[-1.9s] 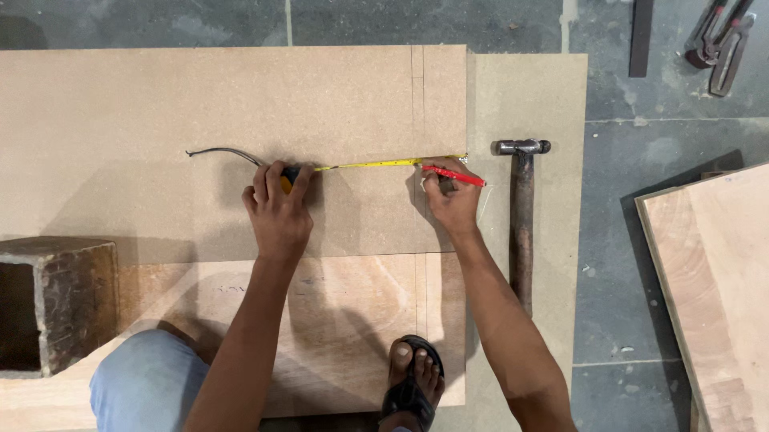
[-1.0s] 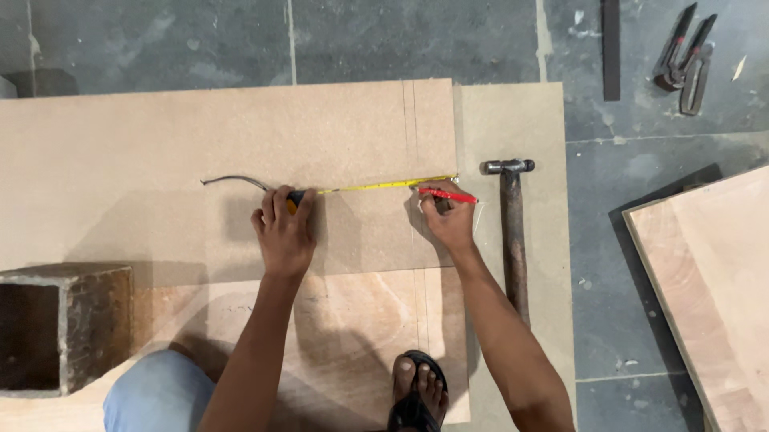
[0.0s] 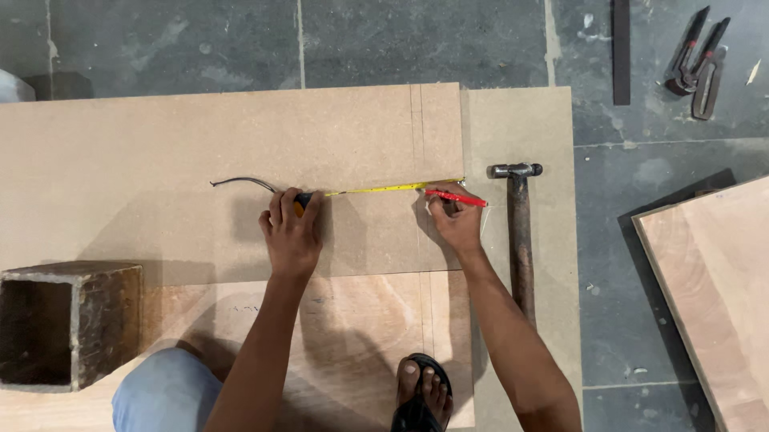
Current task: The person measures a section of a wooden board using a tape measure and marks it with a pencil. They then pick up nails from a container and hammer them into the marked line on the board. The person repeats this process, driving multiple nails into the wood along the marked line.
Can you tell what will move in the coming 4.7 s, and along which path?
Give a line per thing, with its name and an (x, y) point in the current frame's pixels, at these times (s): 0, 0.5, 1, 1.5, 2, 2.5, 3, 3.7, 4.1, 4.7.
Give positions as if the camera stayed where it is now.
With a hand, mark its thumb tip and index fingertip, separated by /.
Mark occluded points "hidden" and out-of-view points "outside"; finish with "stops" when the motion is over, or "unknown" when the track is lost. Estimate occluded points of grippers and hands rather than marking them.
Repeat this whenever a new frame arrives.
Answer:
red pencil: (457, 198) (456, 196) (457, 197) (456, 198) (456, 199) (459, 207) (484, 209) (485, 218) (455, 205) (465, 203)
right hand: (432, 197)/(429, 190) (431, 196)/(428, 188) (436, 195)/(431, 187) (436, 196)/(432, 186) (435, 195)/(432, 185) (437, 205)/(433, 194) (485, 191)/(487, 176) (479, 187)/(469, 175) (431, 197)/(429, 188) (444, 195)/(442, 188)

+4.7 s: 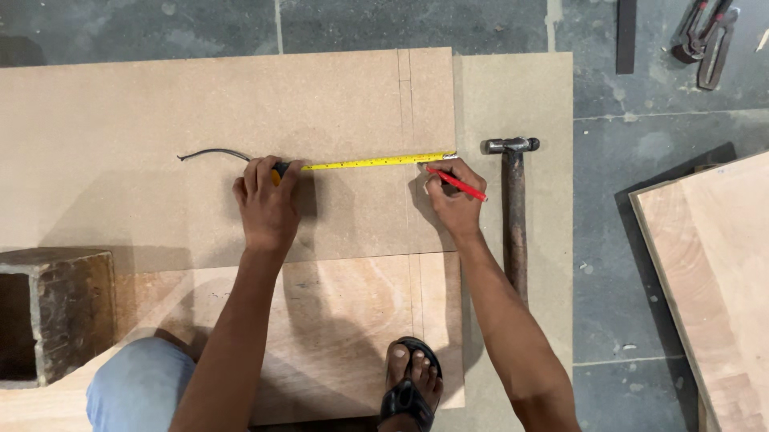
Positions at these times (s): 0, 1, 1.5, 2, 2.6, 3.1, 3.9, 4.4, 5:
yellow and black tape measure: (280, 172) (388, 211) (572, 242) stops
red pencil: (457, 184) (444, 239) (424, 193) (395, 118) (591, 116) (580, 154) (592, 175) stops
ball-peen hammer: (514, 209) (514, 209) (514, 209) (514, 209) (514, 209) (514, 209) (415, 235) (413, 226) (462, 221)
square open box of nails: (48, 316) (48, 316) (48, 316) (48, 316) (48, 316) (48, 316) (57, 327) (100, 303) (100, 303)
left hand: (286, 189)/(302, 161) (372, 246)/(378, 223) (383, 242)/(384, 236) (344, 235)/(356, 284) (246, 205)/(269, 217) (231, 239)/(235, 226) (155, 308)/(134, 305) (165, 232)/(154, 236) (60, 265)/(67, 266)
right hand: (435, 175)/(433, 167) (436, 217)/(428, 199) (412, 179)/(424, 167) (362, 122)/(417, 71) (586, 112)/(610, 97) (602, 140)/(616, 107) (392, 214)/(414, 164) (412, 243)/(418, 249) (451, 238)/(448, 241)

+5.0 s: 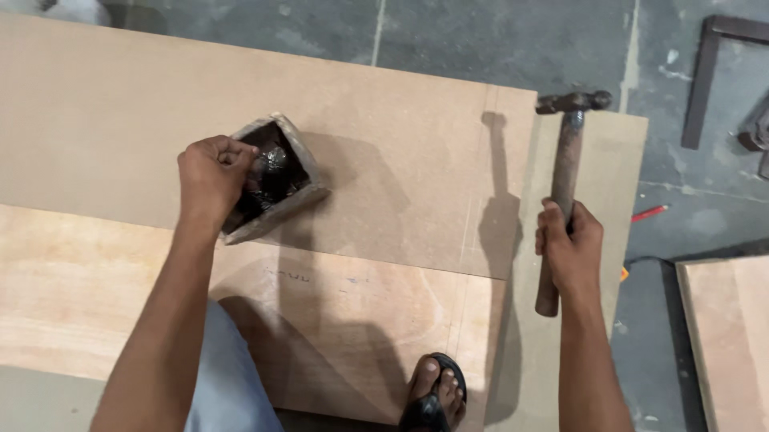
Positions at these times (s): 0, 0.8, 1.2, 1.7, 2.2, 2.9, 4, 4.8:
ball-peen hammer: (564, 188) (549, 173) (546, 166) (540, 165) stops
small steel nail: hidden (444, 126) (480, 134) stops
left hand: (250, 149)/(251, 153) (447, 137)/(450, 135) (479, 140)/(479, 134) stops
right hand: (548, 203)/(541, 211) (533, 190)/(529, 201) (531, 187)/(526, 195) (526, 188)/(522, 196) stops

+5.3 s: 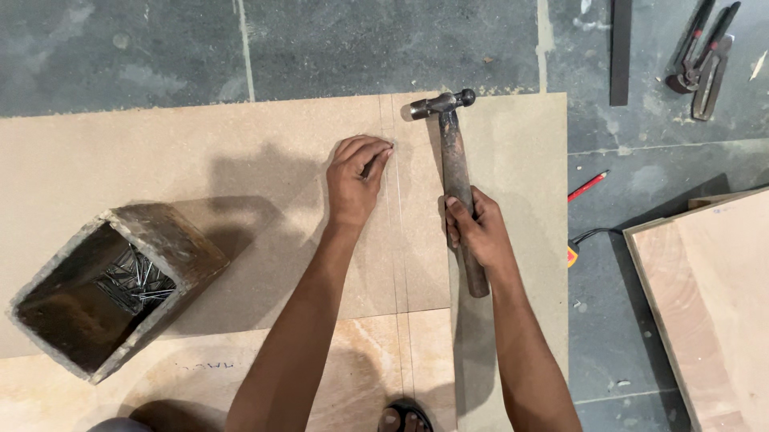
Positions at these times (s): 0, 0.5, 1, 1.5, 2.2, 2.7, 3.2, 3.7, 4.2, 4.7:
ball-peen hammer: (457, 178) (455, 178) (454, 179) (455, 181) (457, 182) (459, 186) (468, 194) (471, 196) (470, 199) (456, 196)
left hand: (389, 152)/(388, 145) (388, 153)/(387, 144) (388, 155)/(386, 145) (388, 153)/(388, 144) (390, 154)/(389, 144) (391, 155)/(390, 147) (390, 158)/(391, 148) (393, 160)/(392, 150) (392, 164)/(393, 153) (394, 168)/(391, 159)
right hand: (447, 197)/(445, 207) (447, 198)/(443, 206) (445, 199)/(442, 209) (446, 199)/(443, 210) (447, 200)/(446, 213) (450, 207)/(451, 219) (478, 242)/(495, 222) (478, 246)/(494, 225) (474, 249)/(490, 232) (466, 238)/(482, 233)

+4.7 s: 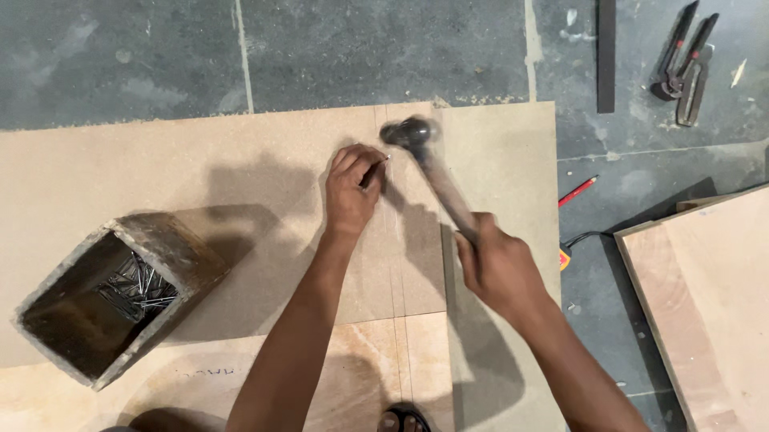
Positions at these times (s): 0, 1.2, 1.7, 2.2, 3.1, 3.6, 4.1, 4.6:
ball-peen hammer: (446, 194) (487, 219) (515, 251) (463, 207) (466, 221) (456, 227) (468, 224) (468, 249)
small steel nail: (387, 157) (382, 161) (381, 158) (375, 158) (366, 157) (368, 156) (365, 148) (362, 139)
left hand: (383, 168)/(380, 159) (380, 168)/(380, 159) (378, 167)/(378, 159) (376, 167)/(374, 157) (368, 166)/(366, 156) (371, 165)/(369, 155) (246, 236)/(242, 230) (141, 235)/(145, 238)
right hand: (457, 236)/(474, 231) (474, 255)/(486, 242) (472, 261)/(474, 261) (461, 242)/(472, 237) (461, 260)/(471, 258) (454, 264)/(464, 262) (453, 250)/(455, 252) (455, 281)/(458, 286)

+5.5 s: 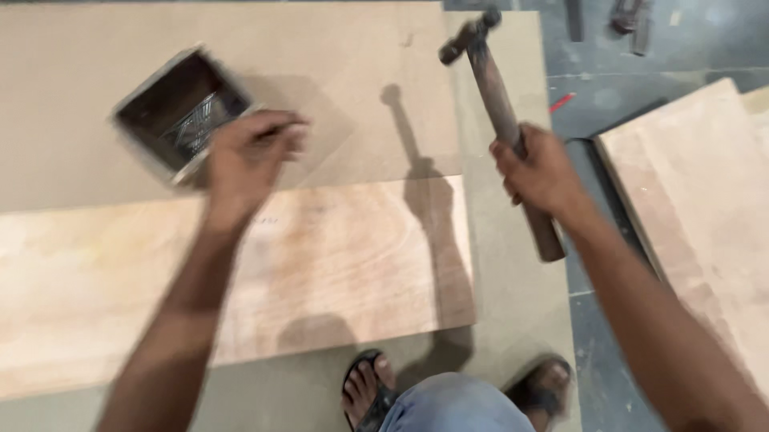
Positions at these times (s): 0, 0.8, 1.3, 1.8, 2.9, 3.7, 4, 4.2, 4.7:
ball-peen hammer: (505, 124) (456, 188) stops
small steel nail: (298, 125) (391, 155) (395, 155) stops
left hand: (300, 131)/(302, 121) (391, 158)/(390, 153) (395, 157)/(394, 155) stops
right hand: (494, 147)/(503, 157) (448, 205)/(448, 211) (452, 198)/(453, 204) stops

